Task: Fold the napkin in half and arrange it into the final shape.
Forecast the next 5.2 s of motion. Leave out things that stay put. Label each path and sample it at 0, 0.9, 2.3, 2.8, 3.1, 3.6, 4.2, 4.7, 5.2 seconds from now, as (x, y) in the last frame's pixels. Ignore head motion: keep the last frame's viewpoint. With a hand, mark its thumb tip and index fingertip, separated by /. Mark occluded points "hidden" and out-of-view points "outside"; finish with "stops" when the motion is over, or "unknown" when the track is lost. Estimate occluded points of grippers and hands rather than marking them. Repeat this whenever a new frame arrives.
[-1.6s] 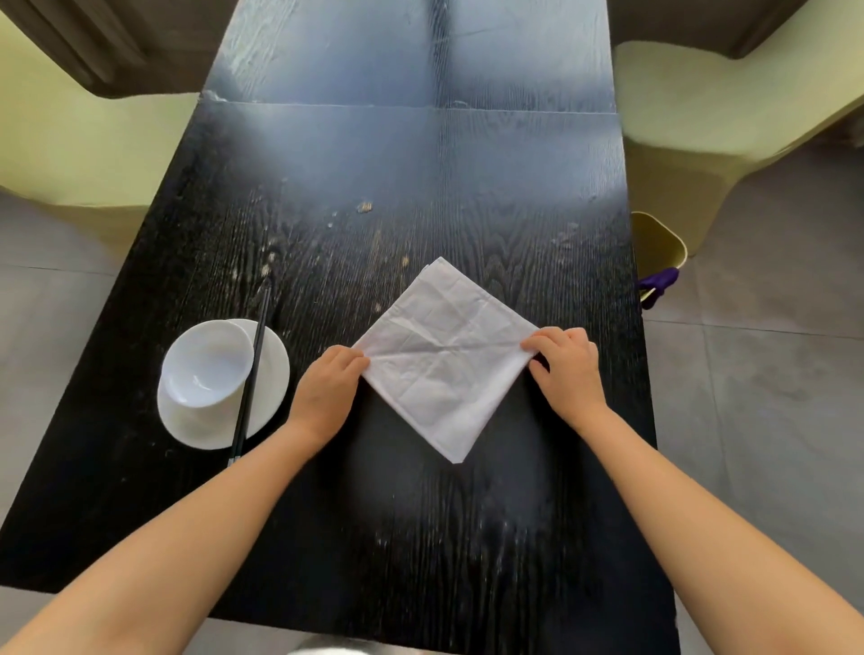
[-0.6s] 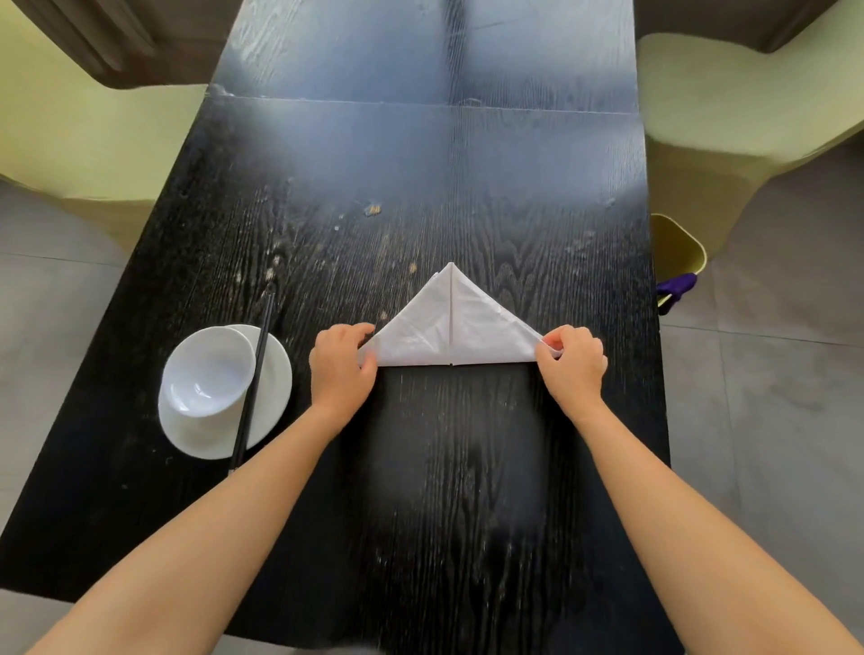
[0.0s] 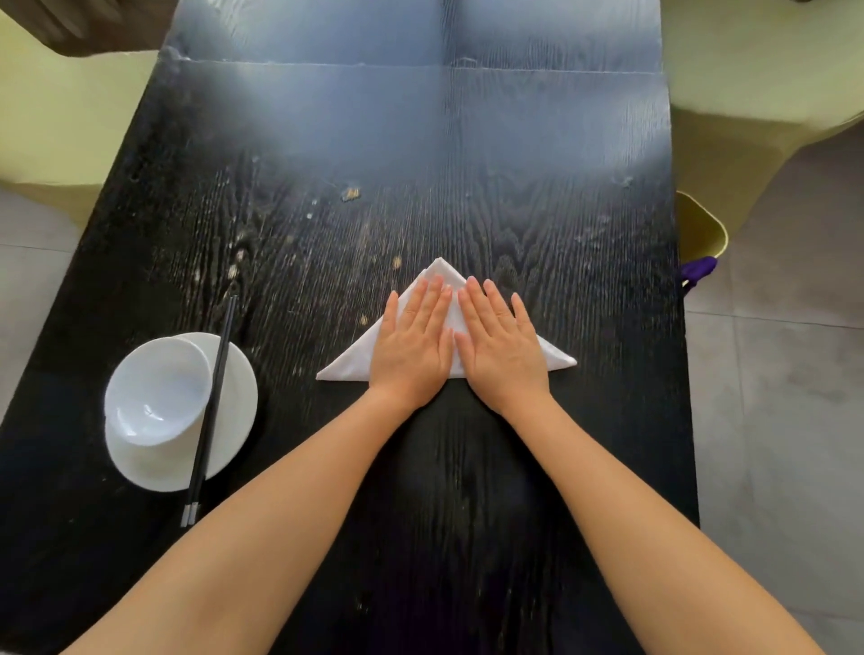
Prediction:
white cloth napkin: (448, 321) (464, 333) (462, 332) (464, 325) (460, 317) (439, 322) (461, 321) (448, 316) (433, 329)
left hand: (445, 329)/(441, 291) (451, 319)/(445, 276) (446, 251)/(442, 250) (483, 341)/(466, 294) (460, 325)/(453, 281) (380, 364)/(356, 315) (456, 319)/(426, 291) (436, 298)/(407, 256) (417, 270)/(434, 253)
right hand: (464, 333)/(469, 296) (561, 362)/(567, 358) (561, 357)/(565, 363) (575, 355)/(564, 355) (471, 329)/(474, 296) (467, 334)/(475, 290) (460, 279)/(470, 280) (417, 271)/(412, 275) (401, 225)/(393, 212)

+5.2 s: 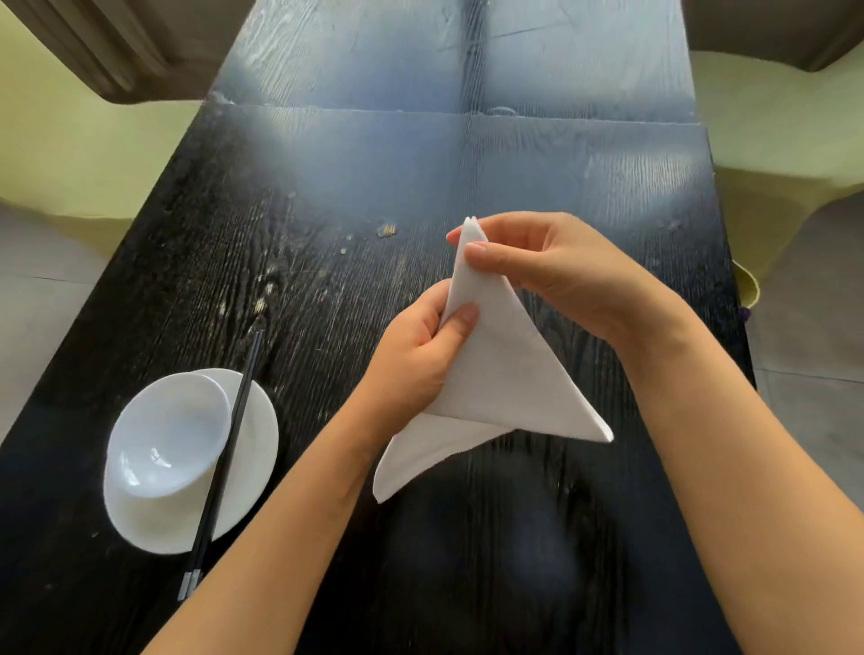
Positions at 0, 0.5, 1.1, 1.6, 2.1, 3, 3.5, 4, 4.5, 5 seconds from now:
white cloth napkin: (494, 371) (479, 371) (484, 372) (419, 374) (451, 375) (423, 361) (454, 336) (476, 342) (477, 336) (472, 337)
left hand: (479, 304)/(497, 287) (476, 336)/(485, 319) (440, 331)/(435, 320) (381, 387)/(386, 360) (375, 398)/(379, 381) (380, 408)/(380, 405) (471, 373)/(453, 355) (508, 388)/(511, 370) (506, 390)/(513, 358) (504, 393)/(512, 368)
right hand: (464, 255)/(451, 242) (455, 265)/(448, 248) (540, 307)/(544, 299) (423, 381)/(410, 365) (536, 447)/(523, 455) (478, 327)/(479, 319) (478, 330)/(458, 324) (538, 339)/(529, 327) (563, 385)/(560, 357) (582, 365)/(569, 378)

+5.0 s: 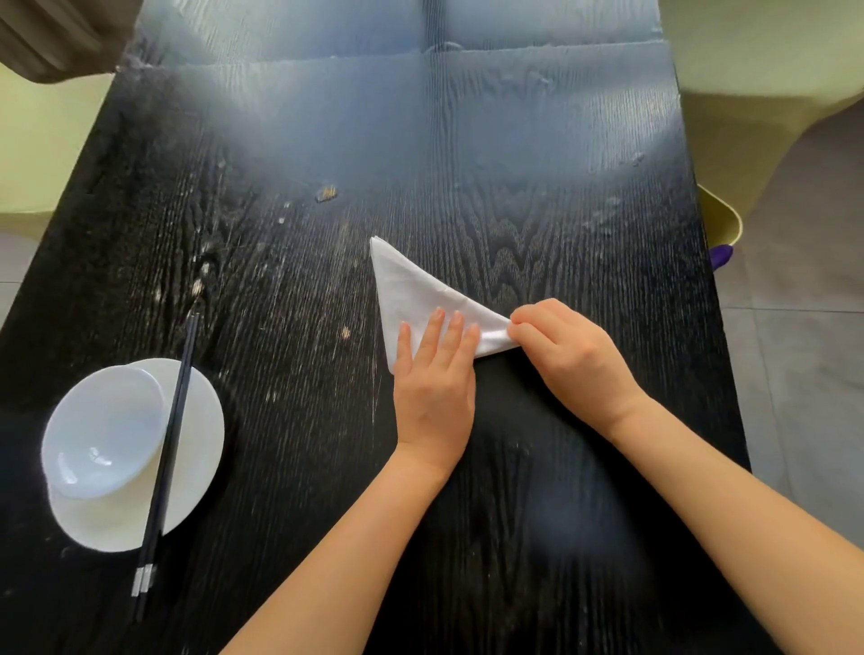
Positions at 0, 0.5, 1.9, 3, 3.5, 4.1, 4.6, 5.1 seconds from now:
white cloth napkin: (420, 300) (433, 319) (501, 298) (400, 318) (421, 336) (398, 350) (310, 374) (330, 381)
left hand: (459, 356)/(468, 329) (414, 287)/(400, 290) (435, 283)/(434, 261) (411, 345)/(454, 358) (380, 376)/(401, 410) (357, 392)/(380, 402) (290, 453)/(289, 426) (315, 485)/(297, 450)
right hand: (537, 319)/(525, 334) (531, 361)/(516, 330) (566, 308)/(593, 336) (458, 241)/(449, 261) (368, 370)/(362, 337) (453, 313)/(452, 289) (340, 326)/(328, 324) (374, 346)/(362, 332)

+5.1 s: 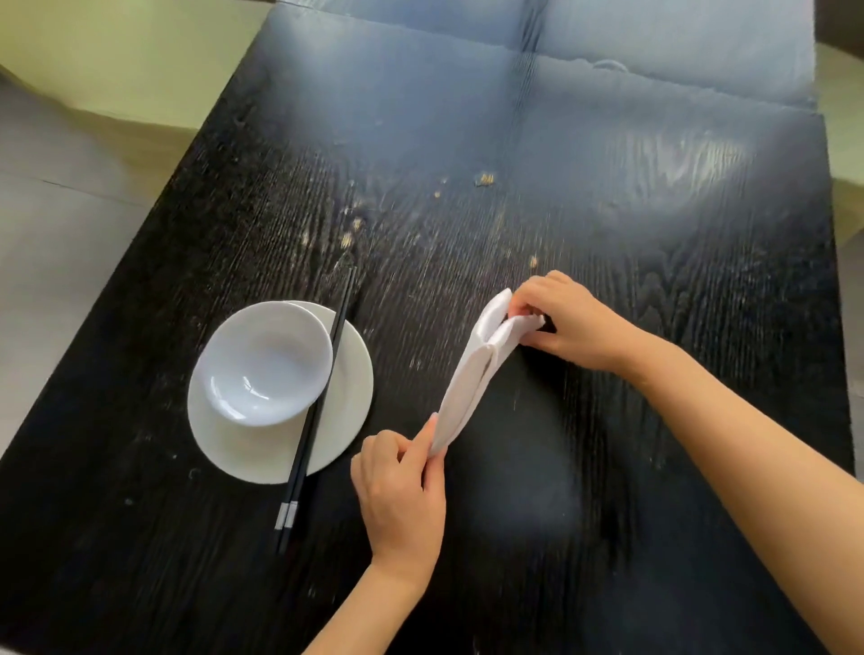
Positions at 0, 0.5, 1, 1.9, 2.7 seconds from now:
white cloth napkin: (479, 362) (492, 383) (482, 389) (477, 387) (483, 382)
left hand: (439, 457)/(431, 420) (457, 474)/(435, 437) (449, 476)/(442, 478) (454, 490)/(444, 487) (456, 544)/(439, 523)
right hand: (519, 337)/(514, 322) (577, 366)/(562, 365) (461, 290)/(461, 289) (557, 345)/(553, 343) (573, 447)/(565, 407)

